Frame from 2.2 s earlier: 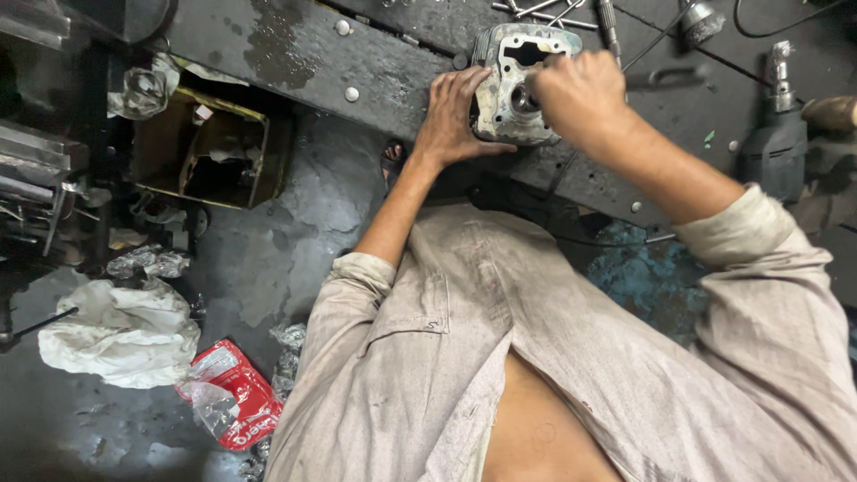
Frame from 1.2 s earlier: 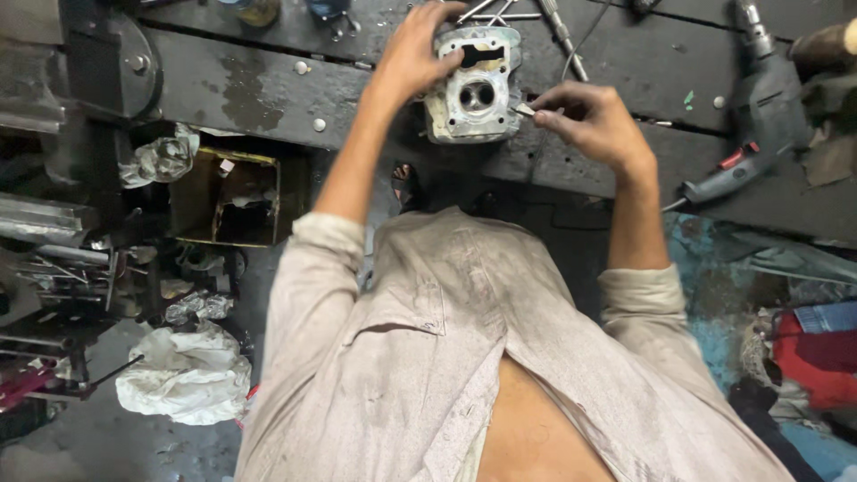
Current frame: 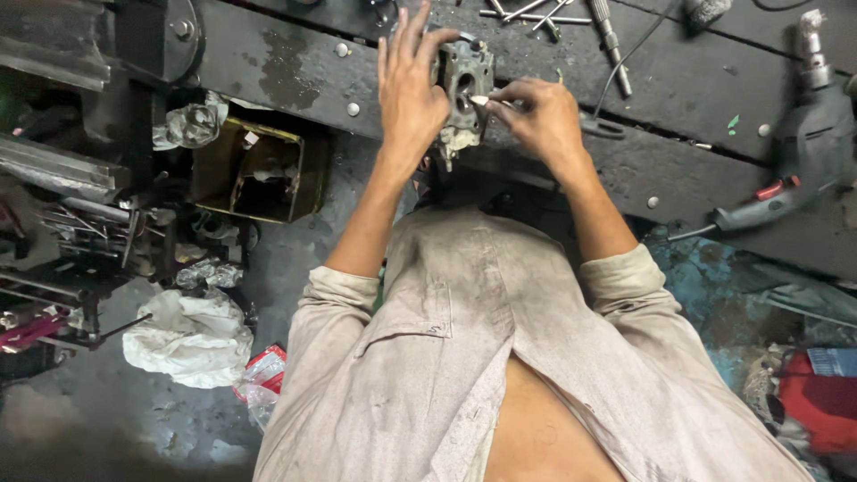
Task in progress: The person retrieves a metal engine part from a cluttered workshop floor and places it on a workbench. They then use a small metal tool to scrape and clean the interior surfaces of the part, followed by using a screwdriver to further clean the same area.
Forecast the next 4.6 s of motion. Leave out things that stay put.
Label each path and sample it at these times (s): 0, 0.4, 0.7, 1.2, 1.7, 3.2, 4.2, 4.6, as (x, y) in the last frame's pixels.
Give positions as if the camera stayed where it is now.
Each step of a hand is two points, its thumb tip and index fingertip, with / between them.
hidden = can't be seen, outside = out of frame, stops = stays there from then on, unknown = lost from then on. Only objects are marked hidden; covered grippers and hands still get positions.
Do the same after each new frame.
dark-handled metal scraper: (546, 115) (558, 110) (565, 119) (566, 112) (562, 104) (581, 97) (575, 99) (572, 96)
left hand: (422, 89)/(452, 35) (438, 82)/(464, 39) (441, 86)/(470, 43) (445, 87)/(471, 48) (449, 87)/(470, 53) (479, 89)/(458, 8) (450, 87)/(450, 8) (452, 86)/(454, 8)
right hand: (485, 113)/(493, 103) (494, 112)/(501, 102) (496, 106)/(503, 95) (494, 109)/(502, 96) (495, 113)/(501, 100) (495, 104)/(507, 92) (494, 93)/(507, 82) (496, 94)/(506, 85)

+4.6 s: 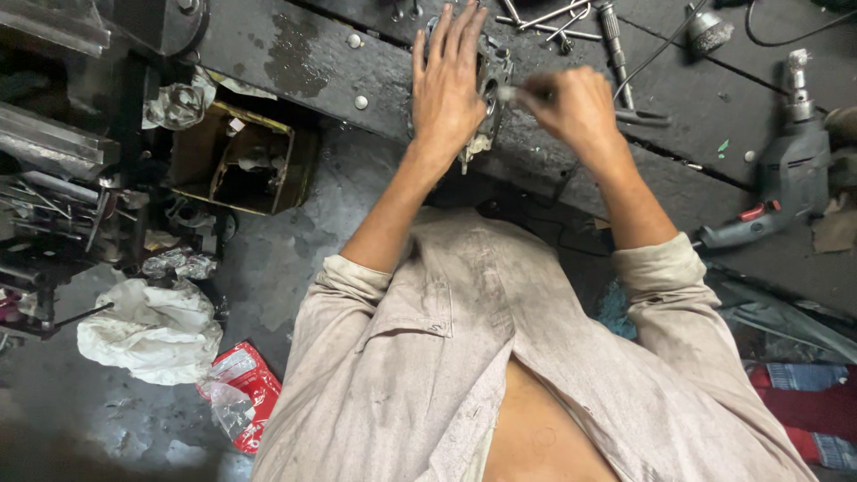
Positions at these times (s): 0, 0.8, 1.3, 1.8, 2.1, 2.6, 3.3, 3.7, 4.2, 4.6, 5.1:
dark-handled metal scraper: (585, 107) (595, 103) (592, 109) (584, 123) (591, 103) (580, 125) (577, 115) (588, 100) (584, 110) (579, 125) (581, 124)
left hand: (467, 88)/(478, 10) (483, 95)/(495, 14) (486, 89)/(496, 12) (480, 92)/(486, 12) (475, 91)/(488, 12) (467, 89)/(476, 14) (467, 89)/(475, 11) (471, 87)/(476, 9) (482, 89)/(482, 13) (477, 88)/(481, 12) (472, 86)/(480, 11)
right hand: (511, 100)/(521, 91) (517, 100)/(524, 97) (524, 96)/(529, 88) (511, 104)/(524, 100) (510, 101)/(525, 93) (515, 112)/(525, 105) (504, 116)/(516, 107) stops

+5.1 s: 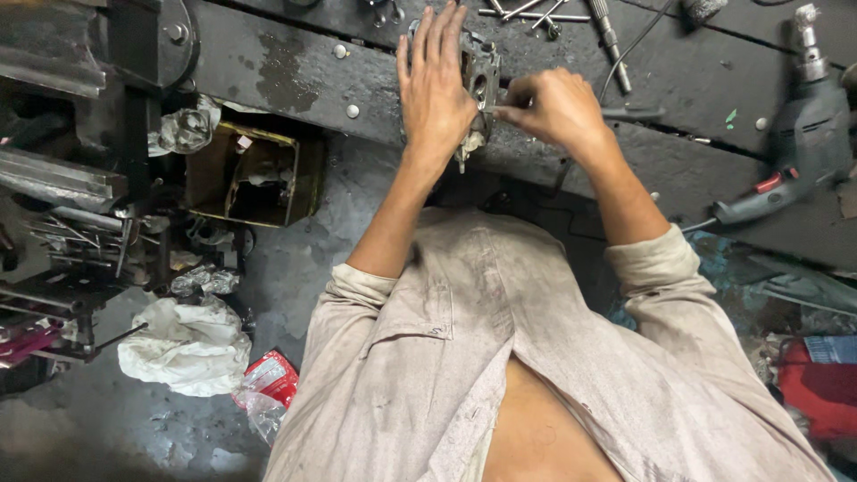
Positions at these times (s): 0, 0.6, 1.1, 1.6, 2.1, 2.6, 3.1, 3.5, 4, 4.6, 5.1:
finned metal engine cylinder head: (469, 91) (458, 93) (459, 124) (474, 116) (477, 114) (475, 115) (477, 114) (486, 120) (494, 122) (493, 116) (502, 114)
dark-handled metal scraper: (573, 111) (570, 130) (587, 129) (562, 119) (556, 110) (561, 117) (557, 118) (557, 147) (571, 148) (560, 152) (567, 146)
left hand: (458, 83)/(456, 8) (433, 76)/(423, 14) (457, 186)/(424, 122) (488, 175)/(446, 117) (486, 180)/(436, 108) (486, 179)/(435, 107) (487, 179)/(435, 107) (500, 183)/(451, 126) (484, 179)/(464, 135) (481, 151)/(448, 87) (499, 158)/(443, 103)
right hand: (496, 107)/(514, 99) (523, 133)/(521, 128) (527, 118)/(536, 106) (494, 125)/(498, 117) (497, 117)/(499, 110) (493, 120)/(499, 116) (495, 122)/(493, 113) (504, 132)/(503, 126) (513, 129)/(515, 123) (502, 140)/(503, 131) (505, 136)/(505, 128)

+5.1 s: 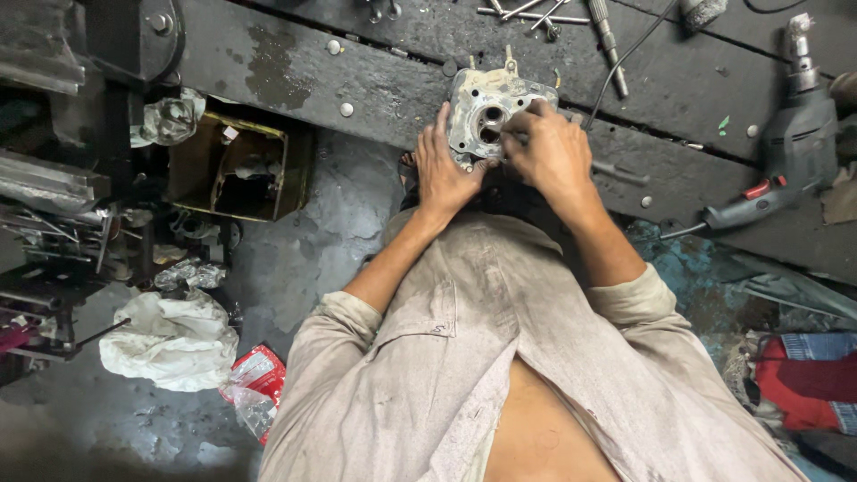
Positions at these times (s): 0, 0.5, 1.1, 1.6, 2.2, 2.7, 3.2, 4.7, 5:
dark-handled metal scraper: (566, 153) (565, 158) (570, 152) (600, 122) (581, 72) (614, 92) (582, 127) (568, 164) (568, 159)
left hand: (497, 161)/(441, 104) (498, 162)/(441, 106) (499, 163)/(438, 105) (498, 162)/(439, 103) (497, 164)/(438, 102) (483, 173)/(441, 102) (468, 156)/(438, 85) (469, 157)/(441, 94) (471, 151)/(438, 92)
right hand: (504, 141)/(505, 132) (505, 142)/(507, 135) (505, 143)/(508, 134) (521, 132)/(523, 121) (520, 118)/(522, 113) (542, 95)/(548, 75) (512, 141)/(515, 126) (507, 145)/(518, 133) (511, 139)/(518, 129)

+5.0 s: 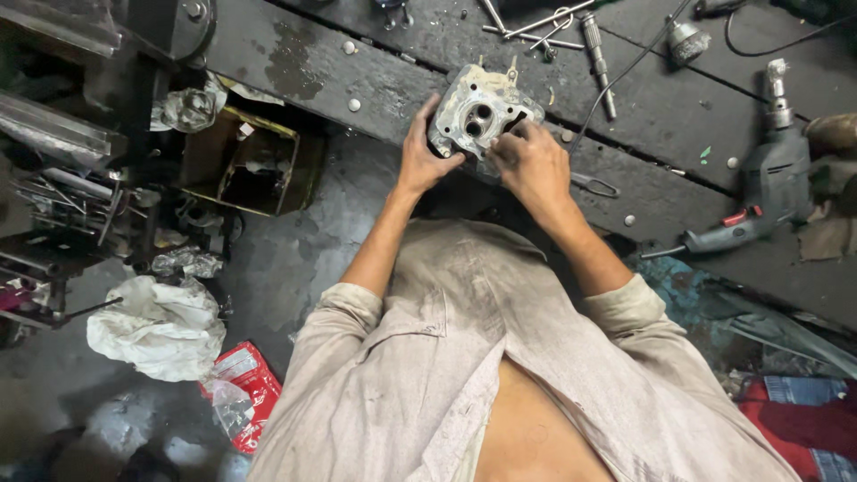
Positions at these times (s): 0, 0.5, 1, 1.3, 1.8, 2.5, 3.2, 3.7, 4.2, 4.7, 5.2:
finned metal engine cylinder head: (485, 119) (460, 107) (469, 104) (462, 99) (457, 96) (449, 96) (458, 93) (454, 88) (443, 98) (434, 102) (434, 101)
dark-handled metal scraper: (552, 169) (565, 160) (555, 138) (552, 140) (548, 131) (549, 124) (566, 122) (565, 99) (528, 119) (526, 114) (532, 105)
left hand: (464, 157)/(438, 99) (453, 142)/(469, 78) (459, 136)/(482, 74) (451, 132)/(472, 67) (445, 129)/(461, 62) (438, 125)/(452, 52) (450, 116)/(474, 46) (446, 102)/(461, 29) (428, 124)/(438, 59) (414, 140)/(420, 73) (416, 135)/(424, 71)
right hand: (500, 145)/(508, 137) (521, 134)/(529, 129) (497, 129)/(505, 125) (495, 126)/(503, 119) (490, 120)/(497, 112) (484, 109)/(495, 102) (498, 101)/(498, 91) (497, 87)/(493, 79) (478, 114)/(479, 100) (461, 130)/(457, 116) (458, 125)/(459, 116)

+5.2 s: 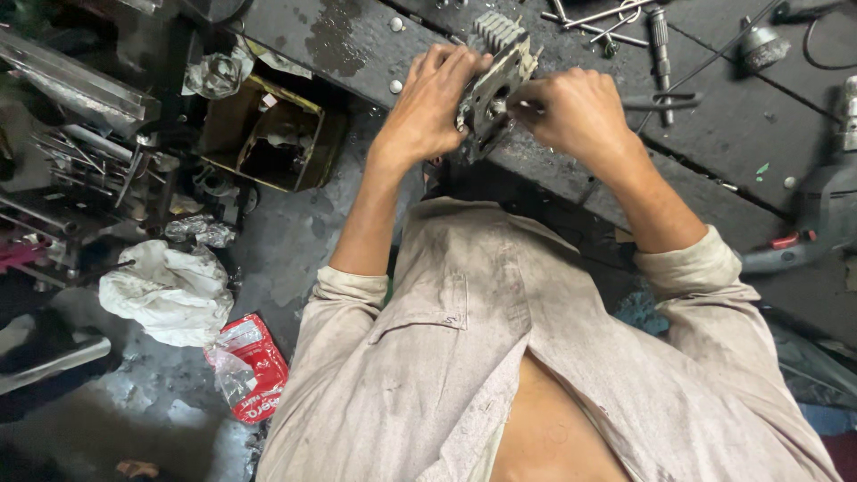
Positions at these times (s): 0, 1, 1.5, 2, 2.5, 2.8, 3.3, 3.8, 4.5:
finned metal engine cylinder head: (490, 88) (500, 90) (505, 91) (512, 95) (515, 94) (520, 90) (525, 85) (521, 65) (492, 70)
dark-handled metal scraper: (599, 103) (610, 105) (611, 132) (606, 140) (610, 138) (613, 142) (602, 151) (584, 123) (564, 118)
left hand: (464, 123)/(484, 55) (474, 125)/(498, 58) (482, 128)/(504, 62) (484, 134)/(514, 74) (476, 136)/(519, 79) (483, 133)/(525, 77) (519, 129)/(541, 66) (512, 112)/(533, 29) (484, 107)/(486, 32)
right hand: (513, 117)/(515, 108) (522, 124)/(519, 114) (528, 134)/(527, 120) (525, 140)/(523, 125) (528, 138)/(525, 124) (529, 136)/(530, 122) (531, 140)/(536, 117) (546, 113)/(549, 100) (530, 111)/(530, 100)

